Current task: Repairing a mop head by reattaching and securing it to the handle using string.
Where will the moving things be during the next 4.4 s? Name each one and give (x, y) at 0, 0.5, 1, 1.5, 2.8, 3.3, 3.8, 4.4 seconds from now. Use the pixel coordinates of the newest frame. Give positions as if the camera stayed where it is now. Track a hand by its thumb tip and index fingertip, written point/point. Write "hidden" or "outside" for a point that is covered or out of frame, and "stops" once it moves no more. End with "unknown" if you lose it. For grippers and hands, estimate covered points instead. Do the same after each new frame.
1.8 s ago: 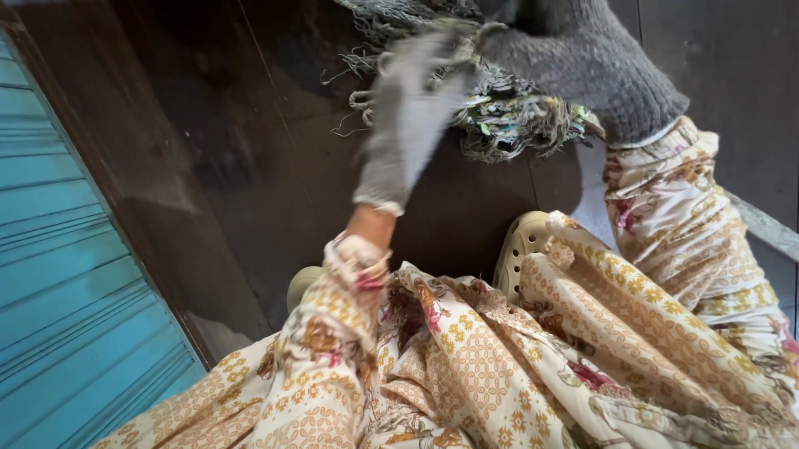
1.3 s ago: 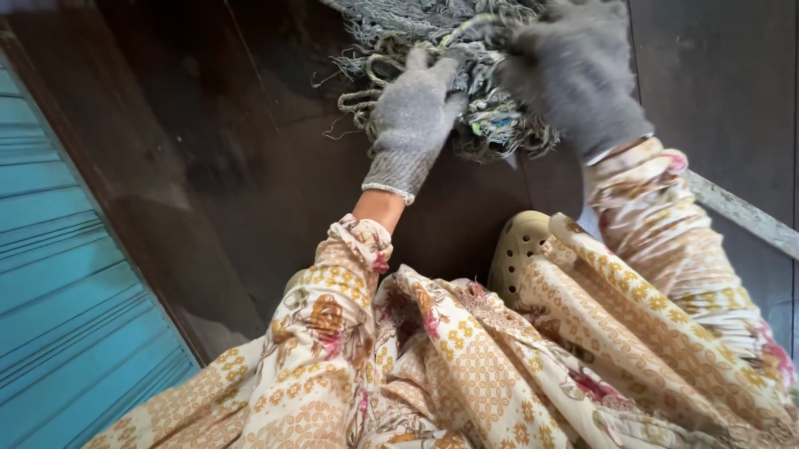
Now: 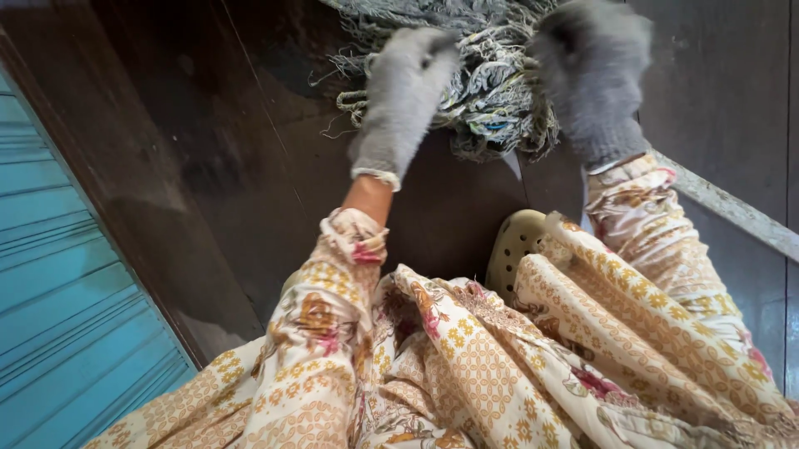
grey string mop with handle: (468, 65) (458, 61) (449, 58) (458, 61) (453, 56) (448, 54) (447, 60) (440, 60)
left hand: (459, 59)/(455, 49) (439, 104)/(432, 75) (431, 83)/(425, 59) (453, 109)/(444, 93) (448, 99)/(453, 93) (464, 102)/(462, 85) (480, 102)/(464, 75) (460, 89)/(441, 26)
right hand: (540, 43)/(545, 34) (490, 98)/(493, 80) (469, 99)/(474, 66) (499, 69)/(501, 53) (468, 101)/(466, 85) (468, 95)/(471, 79) (501, 75)/(496, 70) (478, 97)/(481, 84)

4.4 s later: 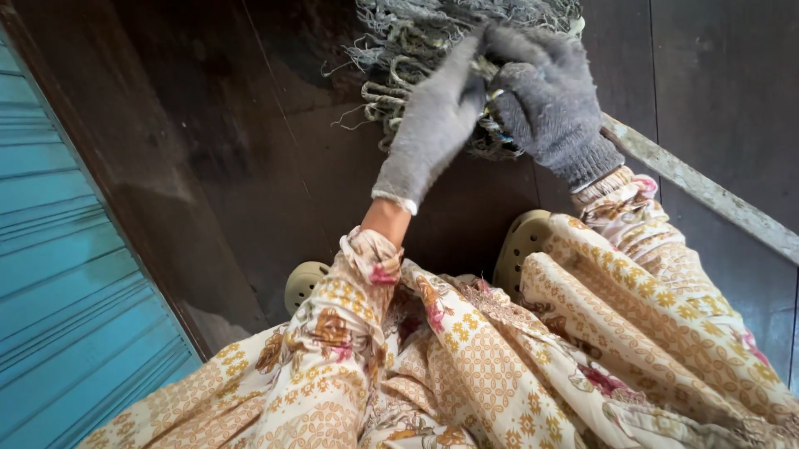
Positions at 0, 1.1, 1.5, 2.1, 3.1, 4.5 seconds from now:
grey string mop with handle: (459, 52) (461, 49) (462, 50) (475, 51) stops
left hand: (478, 83)/(462, 17) (469, 74)/(485, 77) (474, 83)/(482, 76) (466, 103)/(475, 47) (502, 118)/(503, 65) (480, 77)/(484, 65)
right hand: (497, 91)/(501, 78) (512, 83)/(523, 72) (519, 77)/(527, 72) (554, 54)/(551, 55) (515, 75)/(529, 55) (499, 75)/(501, 45)

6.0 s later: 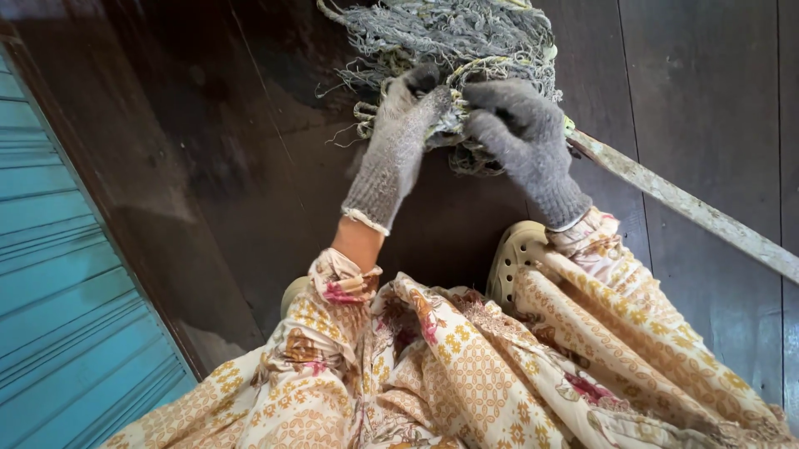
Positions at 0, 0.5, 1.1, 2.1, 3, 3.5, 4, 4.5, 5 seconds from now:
grey string mop with handle: (452, 70) (450, 75) (459, 76) (464, 49) (470, 22) (443, 35) (475, 41) (466, 54) (454, 56)
left hand: (444, 93)/(438, 72) (430, 124)/(434, 60) (410, 107)/(421, 96) outside outside outside outside outside outside
right hand: (467, 120)/(472, 95) (465, 120)/(475, 98) (472, 154)/(475, 139) (558, 34)/outside outside (462, 11)/outside (553, 6)/outside (517, 42)/(523, 14) (489, 68)/(487, 42)

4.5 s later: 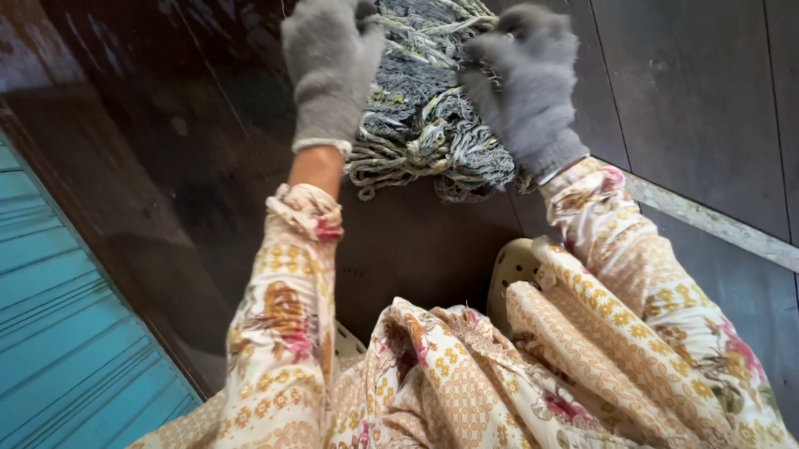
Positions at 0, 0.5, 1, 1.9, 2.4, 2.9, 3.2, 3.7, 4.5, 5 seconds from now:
grey string mop with handle: (427, 90) (416, 92) (412, 83) (407, 90) (413, 92) (432, 97) (425, 95) (431, 98) (427, 93) (420, 93)
left hand: (367, 18)/(355, 9) (345, 8)/(340, 28) (403, 84)/(380, 52) (376, 80)/(385, 66) (396, 78)/(379, 77) (431, 87)/(421, 65) (396, 105)/(389, 78) (427, 35)/(427, 28) (387, 94)/(380, 84) (366, 28)/(374, 54)
right hand: (473, 75)/(474, 50) (447, 105)/(441, 81) (439, 135)/(424, 115) (427, 79)/(431, 69) (429, 64)/(430, 54) (460, 49)/(454, 44) (469, 39)/(463, 38) (455, 56)/(452, 31) (460, 34)/(457, 35) (453, 40)/(455, 36)

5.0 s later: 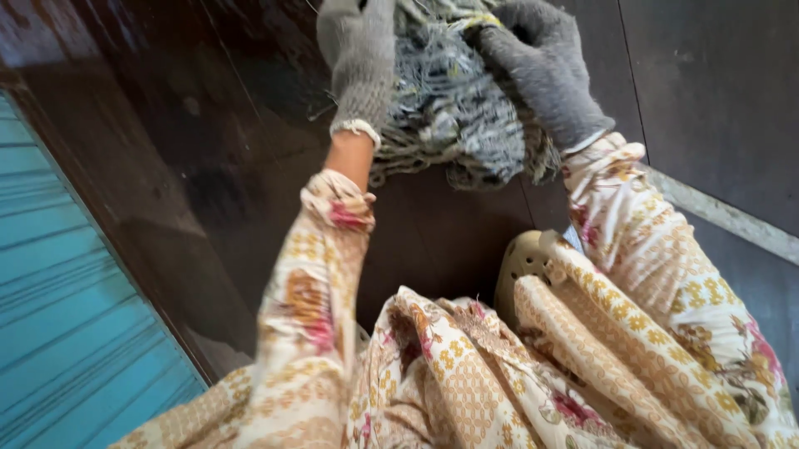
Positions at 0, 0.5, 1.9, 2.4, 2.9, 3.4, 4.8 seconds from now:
grey string mop with handle: (446, 82) (459, 84) (477, 84) (472, 88) (455, 83) (466, 85) (457, 91)
left hand: (394, 12)/(400, 40) (422, 23)/(413, 8) (454, 35)/(468, 21) (448, 48)/(449, 25) (387, 17)/outside (461, 67)/(455, 35) (463, 40)/outside
right hand: (486, 28)/(488, 23) (516, 35)/(498, 31) (526, 64)/(514, 15) (511, 54)/(505, 31) (500, 45)/(494, 36) (499, 45)/(488, 28) (522, 11)/outside

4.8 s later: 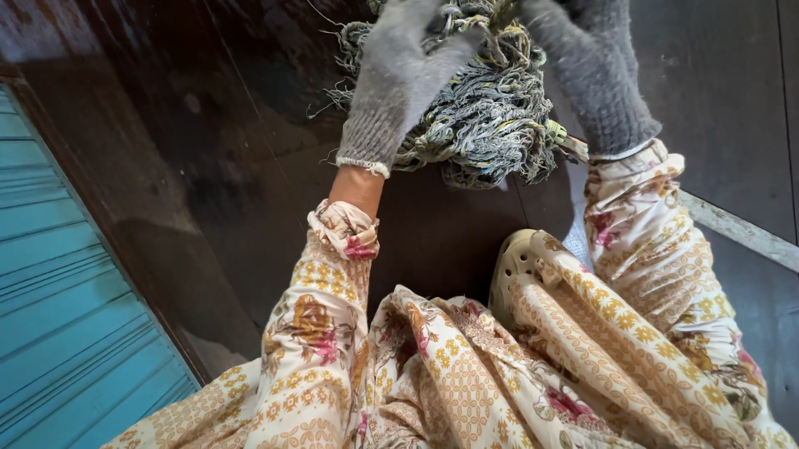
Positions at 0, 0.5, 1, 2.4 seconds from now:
grey string mop with handle: (459, 87) (479, 87) (469, 82) (459, 82)
left hand: (466, 36)/outside (487, 66)/(486, 36) (472, 62)/(476, 52) (457, 52)/(456, 37)
right hand: (527, 6)/outside (493, 22)/(489, 10) (470, 58)/(465, 27) (472, 37)/(481, 22)

